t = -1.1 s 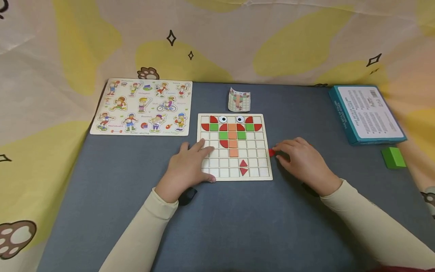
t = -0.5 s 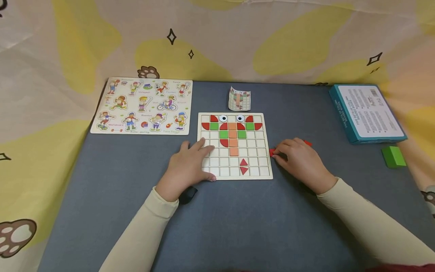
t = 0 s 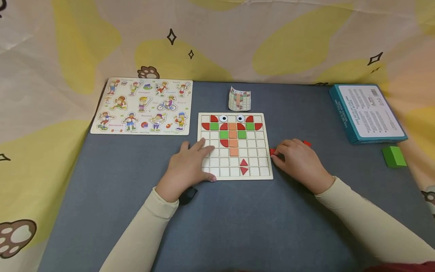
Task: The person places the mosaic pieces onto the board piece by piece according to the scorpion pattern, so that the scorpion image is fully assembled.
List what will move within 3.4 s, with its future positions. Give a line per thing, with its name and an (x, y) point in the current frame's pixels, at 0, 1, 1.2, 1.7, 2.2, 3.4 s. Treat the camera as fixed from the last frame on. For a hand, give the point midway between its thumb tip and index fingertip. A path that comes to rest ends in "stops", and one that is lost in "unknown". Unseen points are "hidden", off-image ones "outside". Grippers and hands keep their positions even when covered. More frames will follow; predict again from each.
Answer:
red quarter-circle mosaic piece: (273, 152) (242, 144) stops
small red mosaic piece: (307, 144) (307, 144) (307, 144) (307, 144) (306, 147) (238, 159)
right hand: (274, 157) (240, 149) (240, 148) (250, 145) (303, 151) (237, 166)

